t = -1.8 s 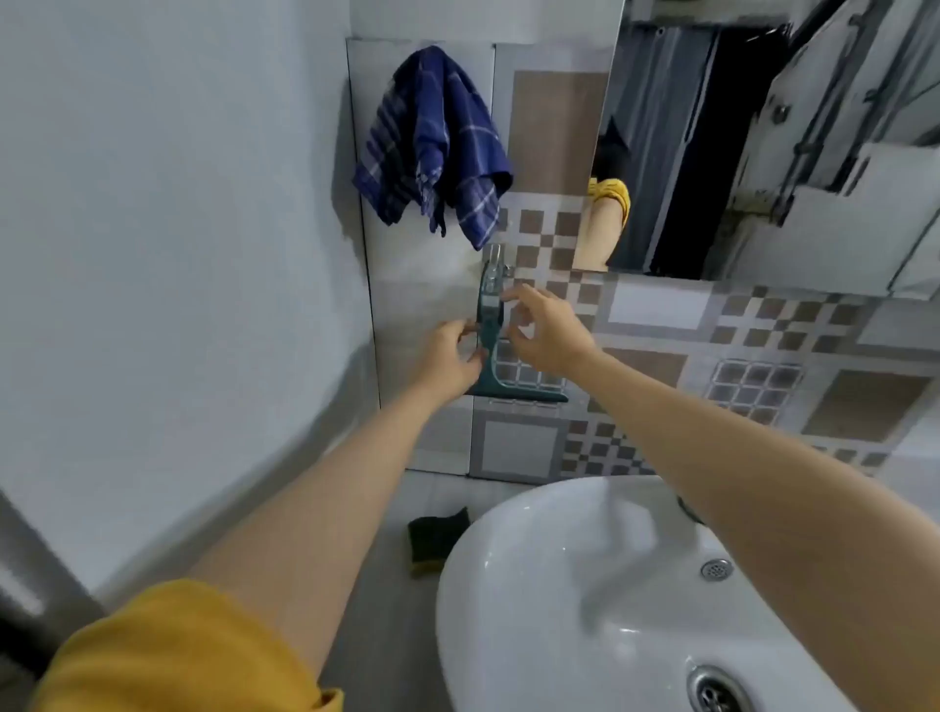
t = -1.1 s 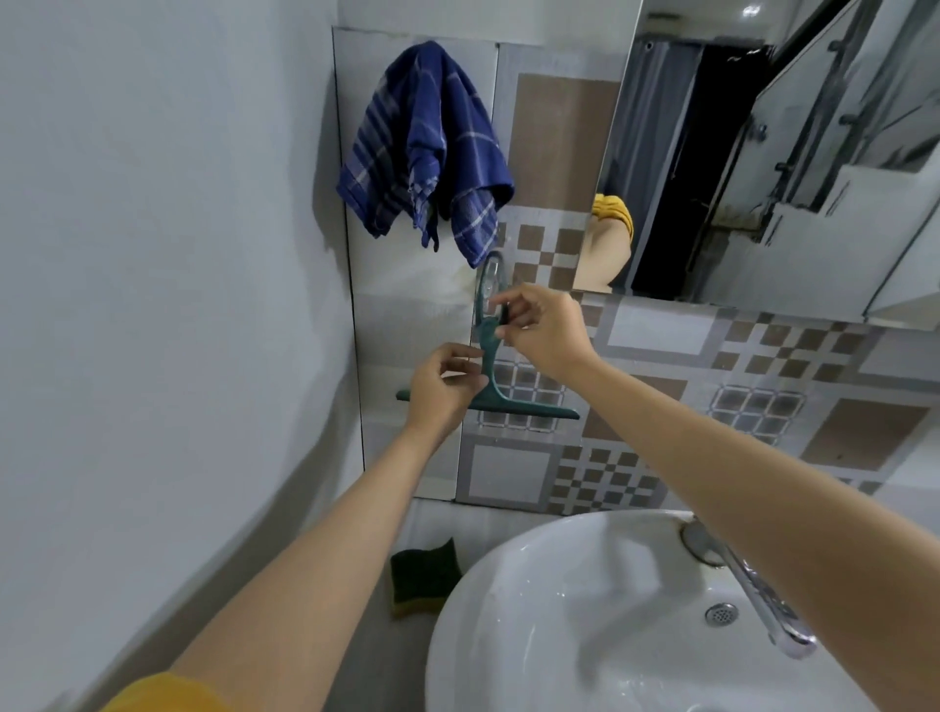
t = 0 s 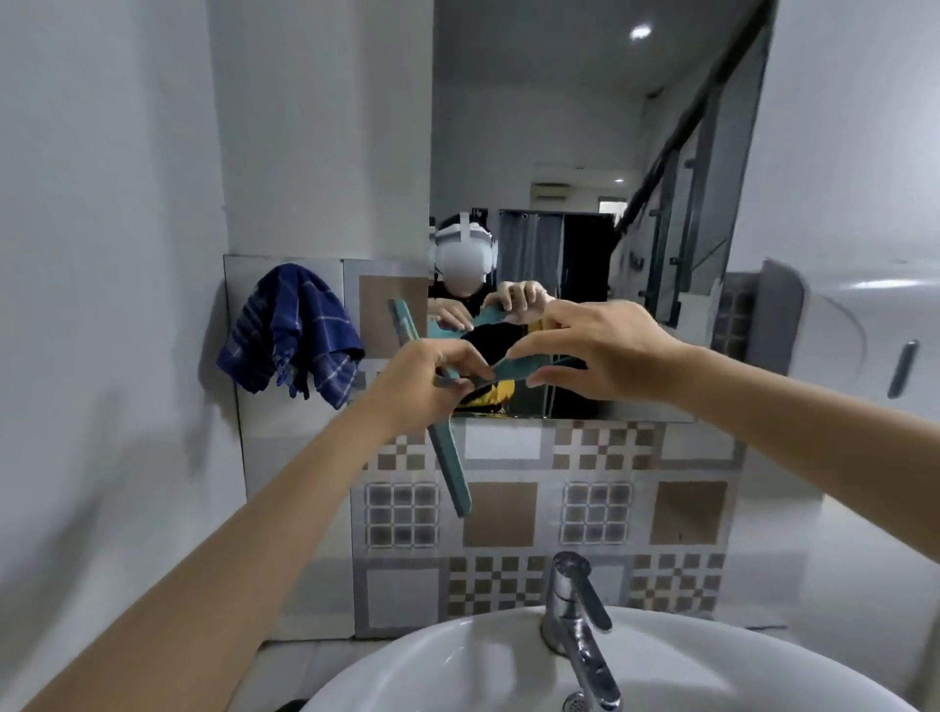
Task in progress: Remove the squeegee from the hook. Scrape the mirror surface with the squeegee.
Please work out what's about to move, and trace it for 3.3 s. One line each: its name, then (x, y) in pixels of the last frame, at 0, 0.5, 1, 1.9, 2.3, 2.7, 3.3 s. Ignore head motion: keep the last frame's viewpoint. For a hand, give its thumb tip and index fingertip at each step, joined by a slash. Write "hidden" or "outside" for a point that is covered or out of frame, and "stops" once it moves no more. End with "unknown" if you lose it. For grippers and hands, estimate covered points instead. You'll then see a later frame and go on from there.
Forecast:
teal squeegee: (463, 383) (532, 59) outside outside (700, 5) (756, 13) (703, 66)
left hand: (471, 385)/(493, 376) (448, 257)/(439, 198) (438, 283)/(439, 195) (424, 282)/(436, 191) (430, 282)/(428, 205) (432, 283)/(430, 207) (424, 283)/(435, 193)
right hand: (529, 377)/(507, 349) (591, 57)/(584, 29) outside (703, 13)/outside (748, 19)/outside (786, 43)/(803, 39) (696, 86)/(698, 92)

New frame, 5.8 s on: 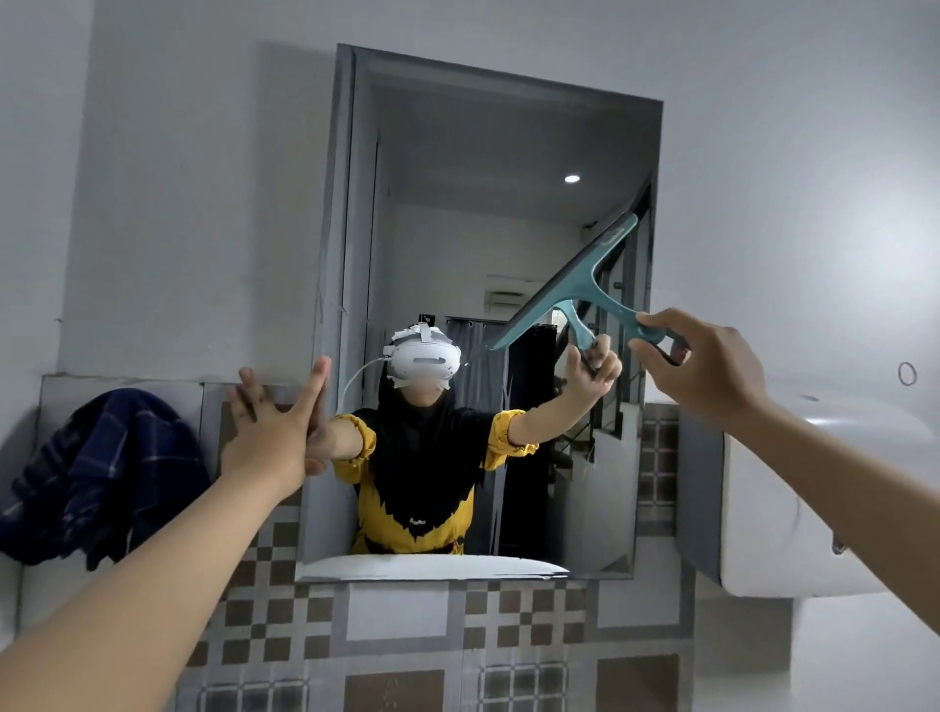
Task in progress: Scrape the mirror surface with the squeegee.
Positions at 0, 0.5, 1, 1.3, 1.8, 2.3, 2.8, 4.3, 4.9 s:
teal squeegee: (598, 297) (605, 326) (554, 349) (499, 354) (412, 370) (425, 380) (455, 380) (569, 425) (460, 436)
left hand: (239, 451)/(197, 370) (171, 425)/(203, 378) (313, 456)/(313, 357) (328, 457)/(313, 355) (322, 488)/(302, 395) (316, 517)/(298, 421) stops
right hand: (637, 342)/(639, 321) (618, 375)/(632, 363) (536, 371)/(545, 378) (472, 370)/(485, 383) (388, 411)/(404, 416) (437, 451)/(454, 428) (488, 448)/(498, 419) (558, 466)/(574, 469) (414, 470)/(436, 471)

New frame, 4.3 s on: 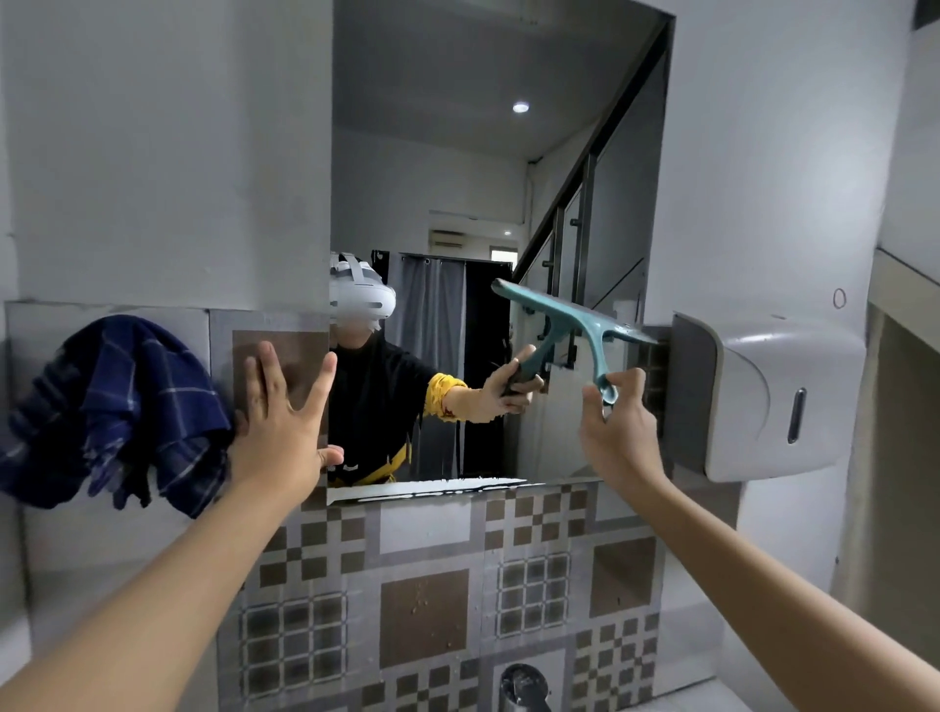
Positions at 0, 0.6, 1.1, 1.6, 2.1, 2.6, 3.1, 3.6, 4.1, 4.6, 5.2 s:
teal squeegee: (596, 342) (501, 355) (425, 377) (455, 377) (494, 376) (576, 384) (603, 410) (580, 412) (498, 412) (430, 415) (448, 423)
left hand: (346, 449)/(323, 348) (349, 443)/(320, 346) (335, 506)/(321, 400) (337, 482)/(317, 388) (335, 486)/(321, 390) (336, 489)/(321, 390) (336, 490)/(321, 389) (335, 492)/(321, 391) (339, 490)/(322, 392) (336, 500)/(320, 408) (331, 510)/(322, 431)
right hand: (587, 380)/(600, 382) (455, 389)/(477, 390) (390, 433)/(408, 432) (463, 464)/(477, 431) (532, 443)/(535, 413) (614, 451)/(619, 423) (631, 482)/(638, 457) (568, 453)/(580, 453) (461, 451)/(479, 453) (384, 468)/(409, 463) (444, 515)/(457, 483)

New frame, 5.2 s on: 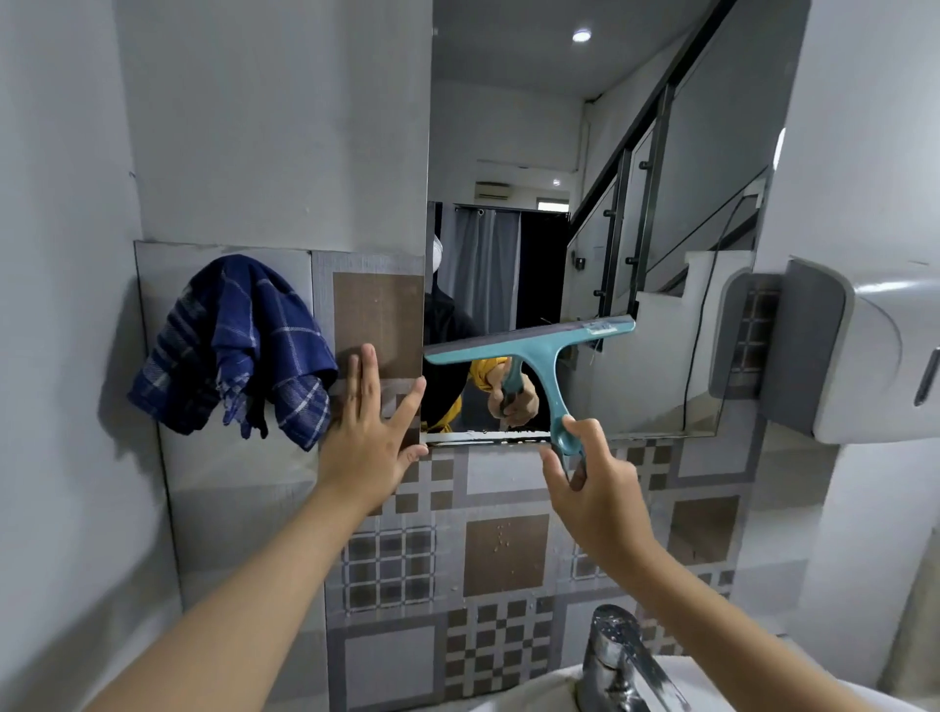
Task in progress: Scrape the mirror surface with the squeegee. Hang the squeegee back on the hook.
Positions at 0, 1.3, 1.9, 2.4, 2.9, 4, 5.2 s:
teal squeegee: (545, 370) (670, 410) (665, 435) (640, 436) (506, 434) (529, 502) (374, 579)
left hand: (424, 451)/(416, 375) (424, 447)/(414, 377) (425, 445)/(415, 378) (444, 447)/(435, 381) (387, 443)/(391, 359) (387, 450)/(383, 360) (400, 566)/(402, 512)
right hand: (541, 460)/(554, 430) (703, 486)/(718, 467) (665, 488)/(676, 488) (626, 468)/(627, 476) (456, 487)/(465, 490) (516, 578)/(527, 570) (432, 454)/(444, 410)

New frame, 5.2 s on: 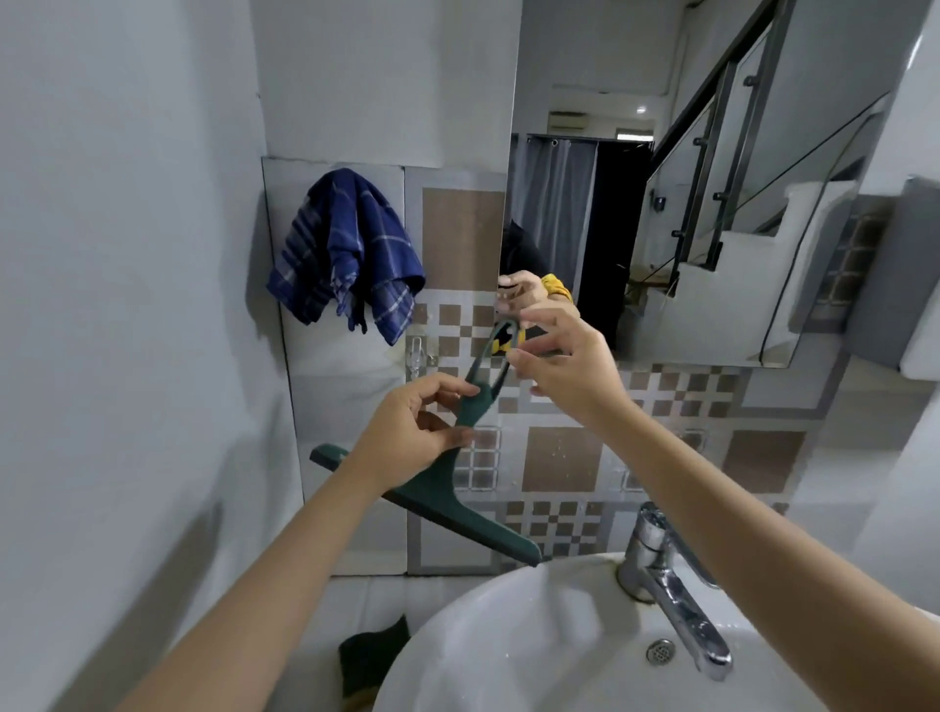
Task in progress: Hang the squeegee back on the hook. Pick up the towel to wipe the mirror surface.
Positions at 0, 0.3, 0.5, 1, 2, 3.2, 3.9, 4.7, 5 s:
teal squeegee: (448, 462) (417, 459) (411, 462) (426, 465) (411, 466) stops
blue plaid towel: (347, 252) (347, 252) (347, 252) (347, 252) (363, 225) (640, 325) (764, 367) (775, 334) (794, 289)
left hand: (477, 436)/(481, 392) (429, 415)/(422, 377) (420, 415)/(410, 381) (424, 430)/(413, 408) (323, 223)/(339, 219) (672, 268)/(622, 316) (888, 316)/(909, 246) (876, 200)/(937, 176) (857, 205)/(869, 170)
right hand: (507, 351)/(519, 316) (435, 348)/(441, 315) (423, 355)/(427, 324) (433, 373)/(429, 352) (334, 124)/(331, 86) (707, 235)/(744, 179) (931, 345)/(921, 291) outside outside

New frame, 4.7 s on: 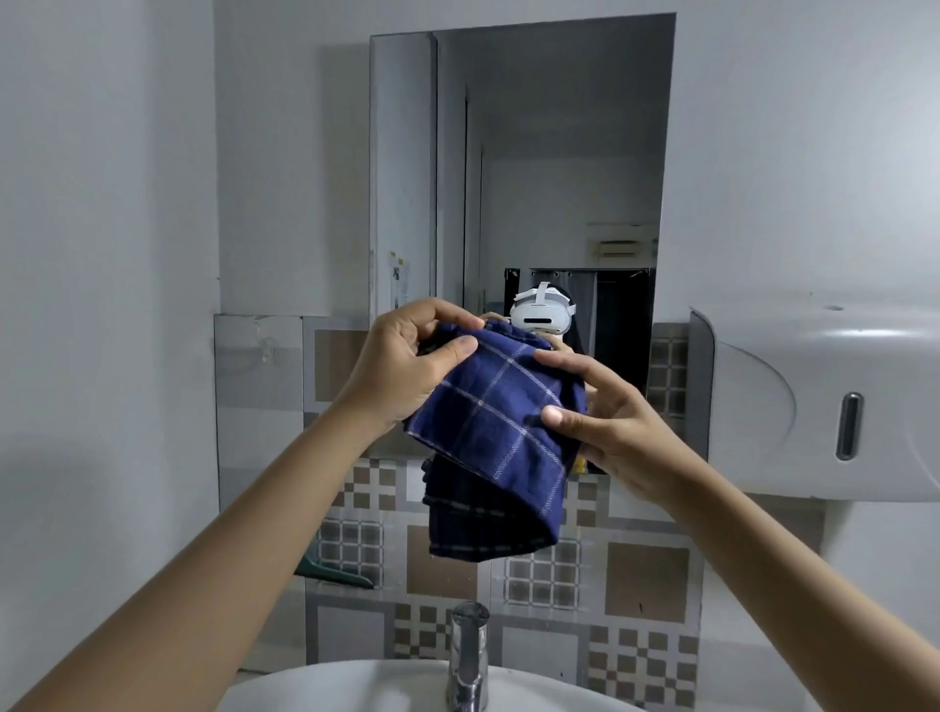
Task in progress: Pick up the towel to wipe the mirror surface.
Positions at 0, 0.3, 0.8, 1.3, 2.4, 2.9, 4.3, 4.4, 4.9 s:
blue plaid towel: (495, 437) (522, 402) (622, 162) (634, 83) (438, 95) (460, 134) (565, 181) (544, 183) (447, 194)
left hand: (471, 342)/(482, 329) (494, 343)/(507, 319) (470, 249)/(439, 194) (400, 293)/(384, 198) (404, 287)/(382, 190) (397, 313)/(376, 223) (390, 309)/(376, 217) (390, 307)/(375, 221) (377, 330)/(370, 249)
right hand: (546, 425)/(530, 368) (553, 393)/(558, 334) (614, 137)/(652, 48) (613, 70)/outside (376, 101)/(378, 35) (410, 157)/(394, 99) (503, 163)/(540, 111) (484, 168)/(518, 115) (384, 196)/(397, 138)

